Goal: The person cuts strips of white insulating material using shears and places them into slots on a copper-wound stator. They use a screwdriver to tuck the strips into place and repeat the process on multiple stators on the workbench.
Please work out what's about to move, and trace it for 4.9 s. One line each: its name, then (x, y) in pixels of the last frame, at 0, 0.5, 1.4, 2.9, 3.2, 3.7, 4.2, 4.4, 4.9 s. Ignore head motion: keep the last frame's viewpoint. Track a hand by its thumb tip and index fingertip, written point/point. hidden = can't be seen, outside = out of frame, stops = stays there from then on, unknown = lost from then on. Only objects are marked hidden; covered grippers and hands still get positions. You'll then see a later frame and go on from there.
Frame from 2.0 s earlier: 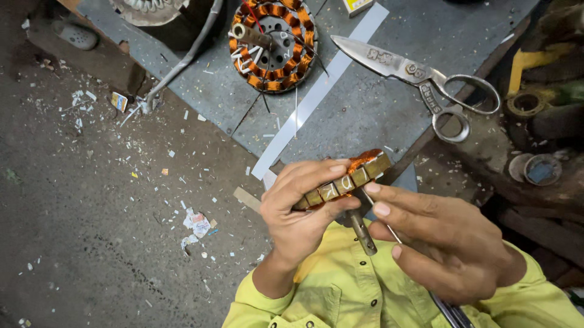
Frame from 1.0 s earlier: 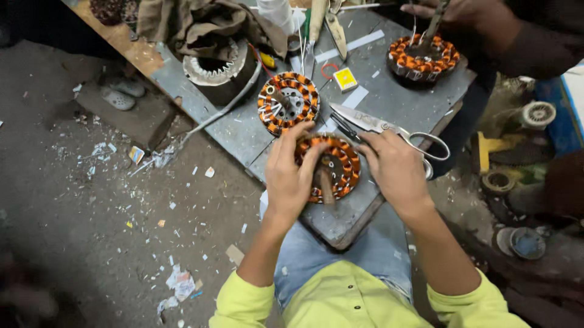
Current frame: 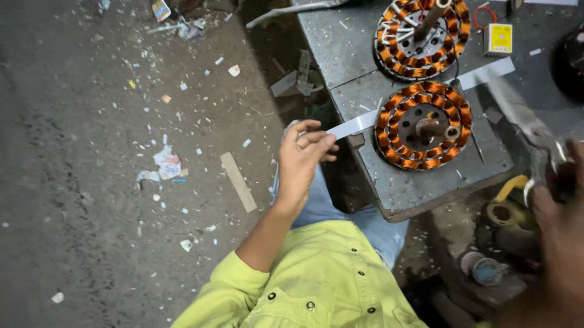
large steel shears: (534, 132) (374, 209) (346, 171) (386, 177) (520, 118) (511, 104) (558, 111) stops
long white insulating strip: (365, 121) (370, 118) (381, 112) (368, 107) (450, 71) stops
small white insulation piece: hidden hidden hidden (312, 123) (328, 128) (355, 137) (405, 176) hidden hidden
left hand: (328, 139)/(319, 123) (327, 134)/(327, 120) (329, 125)/(327, 107) (313, 124)/(317, 103) (324, 126)/(331, 117) (346, 137)/(354, 128) (394, 174)/(399, 166) (410, 180)/(415, 170) (406, 91)/(395, 57)
right hand: (535, 191)/(569, 155) (357, 250)/(379, 208) (330, 208)/(346, 160) (372, 215)/(387, 172) (488, 127)/(546, 91) (493, 92)/(522, 60) (453, 149)/(472, 138) (421, 177)/(435, 167) (420, 155)/(429, 148)

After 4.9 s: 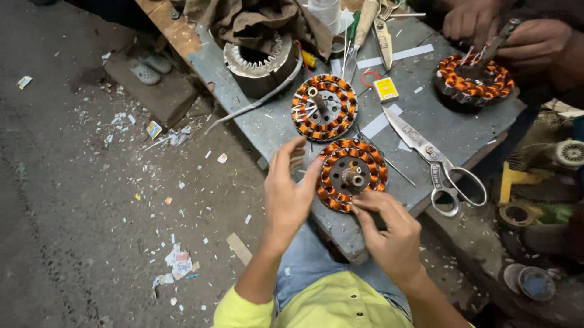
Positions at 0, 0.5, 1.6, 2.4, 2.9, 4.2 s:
copper-wound stator with shaft: (351, 176) (349, 185) (358, 232) (368, 237) stops
left hand: (319, 162)/(301, 140) (342, 170)/(314, 140) (366, 252)/(359, 214) (375, 250)/(373, 218) (373, 248)/(371, 218) (370, 248)/(366, 215)
right hand: (355, 207)/(359, 200) (393, 215)/(398, 209) (376, 247)/(381, 240) (387, 256)/(387, 244) (394, 258)/(384, 240) (394, 250)/(385, 237)

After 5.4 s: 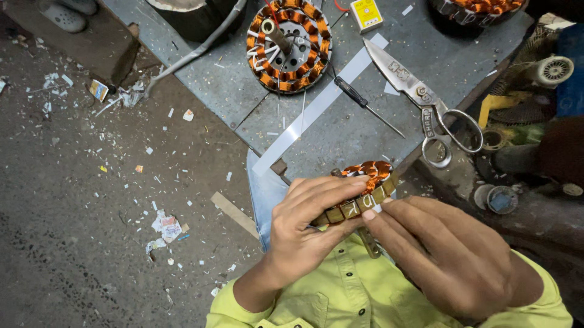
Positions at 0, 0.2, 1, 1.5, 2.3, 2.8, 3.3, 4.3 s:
copper-wound stator with shaft: (356, 200) (357, 202) (352, 215) (351, 213) (348, 175) (358, 185) (357, 182) (350, 176)
black-handled screwdriver: (366, 106) (366, 106) (366, 106) (366, 106) (366, 106) (482, 154) (482, 197) (451, 213)
left hand: (362, 219)/(357, 183) (363, 223)/(360, 186) (375, 248)/(352, 203) (374, 248)/(350, 203) (361, 194)/(345, 153) (374, 214)/(366, 166) (373, 210)/(360, 164) (370, 191)/(357, 160)
right hand: (390, 229)/(375, 205) (392, 218)/(378, 204) (362, 230)/(371, 189) (360, 225)/(368, 191) (378, 123)/(385, 117) (443, 156)/(468, 143) (442, 205)/(477, 179) (412, 192)/(456, 187)

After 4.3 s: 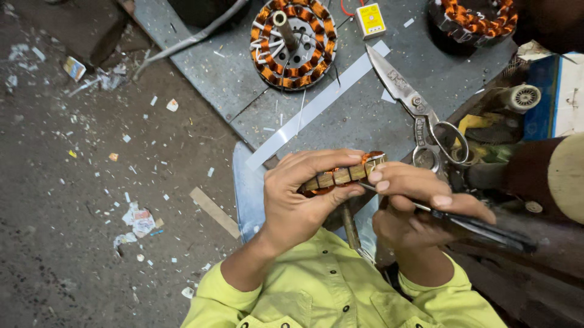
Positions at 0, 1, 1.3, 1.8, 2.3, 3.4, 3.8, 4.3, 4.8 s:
copper-wound stator with shaft: (341, 175) (335, 179) (335, 177) (329, 146) (320, 129) (315, 123) stops
black-handled screwdriver: (438, 214) (432, 226) (413, 244) (395, 126) (376, 75) (363, 126) stops
large steel shears: (417, 102) (417, 102) (417, 102) (417, 102) (417, 102) (456, 184) (308, 236) (268, 198) (272, 181)
long white insulating strip: (318, 105) (318, 105) (318, 105) (318, 105) (318, 105) (272, 145) (269, 144) (269, 140) (273, 134)
left hand: (362, 190)/(352, 159) (352, 195)/(344, 166) (351, 193)/(341, 162) (326, 135)/(315, 108) (315, 100)/(307, 74) (247, 170)/(245, 155) (242, 173)/(240, 156) (242, 169)/(234, 150) (241, 165)/(236, 149)
right hand: (403, 193)/(443, 191) (398, 222)/(434, 201) (378, 218)/(418, 217) (403, 124)/(395, 106) (365, 84)/(383, 87) (423, 178)/(471, 141) (309, 269)/(309, 218) (284, 246)/(277, 177) (275, 222)/(281, 166)

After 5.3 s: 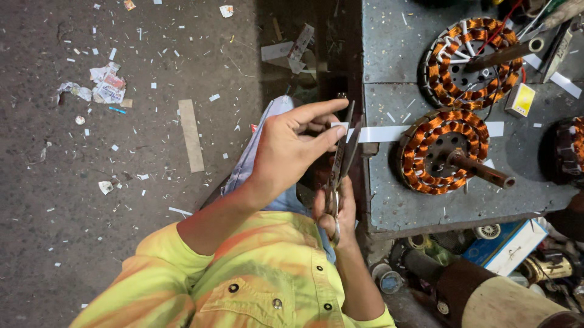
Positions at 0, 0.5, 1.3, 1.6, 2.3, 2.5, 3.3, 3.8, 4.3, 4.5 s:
large steel shears: (338, 166) (334, 170) (334, 183) (436, 245) (477, 187) (472, 181) (490, 207) (496, 198) stops
long white insulating strip: (391, 134) (391, 134) (376, 132) stops
small white insulation piece: hidden hidden (329, 131) (321, 131) hidden hidden hidden (347, 222) (396, 248) (409, 238)
left hand: (341, 131)/(344, 102) (340, 136)/(342, 105) (330, 134)/(337, 107) (323, 133)/(330, 126) (317, 170)/(322, 162) (305, 181)/(309, 170) (303, 211)/(308, 201) (340, 218)/(346, 213) (386, 249)/(396, 246) (408, 238)/(423, 231)
right hand: (320, 219)/(332, 157) (313, 214)/(330, 157) (313, 215)/(327, 177) (400, 237)/(449, 213) (448, 214)/(491, 193) (446, 214)/(485, 188) (476, 265)/(494, 257) (388, 254)/(407, 248) (387, 252)/(405, 250) (408, 243)/(427, 242)

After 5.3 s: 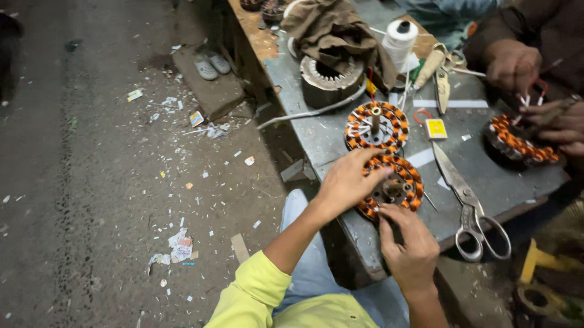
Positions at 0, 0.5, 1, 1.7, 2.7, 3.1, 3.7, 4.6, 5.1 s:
copper-wound stator with shaft: (389, 187) (392, 202) (392, 247) (397, 253) (401, 254) (403, 256) (401, 252) (403, 255) (390, 253)
small white insulation piece: (376, 209) (410, 236) (428, 264) (425, 262) (430, 259) (432, 259) (432, 251) (435, 247) (422, 251)
left hand: (390, 169)/(379, 151) (395, 190)/(383, 167) (393, 255)/(397, 222) (407, 274)/(410, 229) (415, 262)/(419, 236) (416, 265)/(422, 236) (414, 263)/(418, 229) (419, 265)/(420, 232) (416, 275)/(412, 227)
right hand: (383, 217)/(387, 209) (414, 245)/(422, 239) (421, 277)/(434, 269) (424, 275)/(431, 265) (434, 280)/(430, 261) (433, 277)/(432, 259) (429, 264)/(431, 247) (440, 266)/(439, 243) (422, 254)/(430, 224)

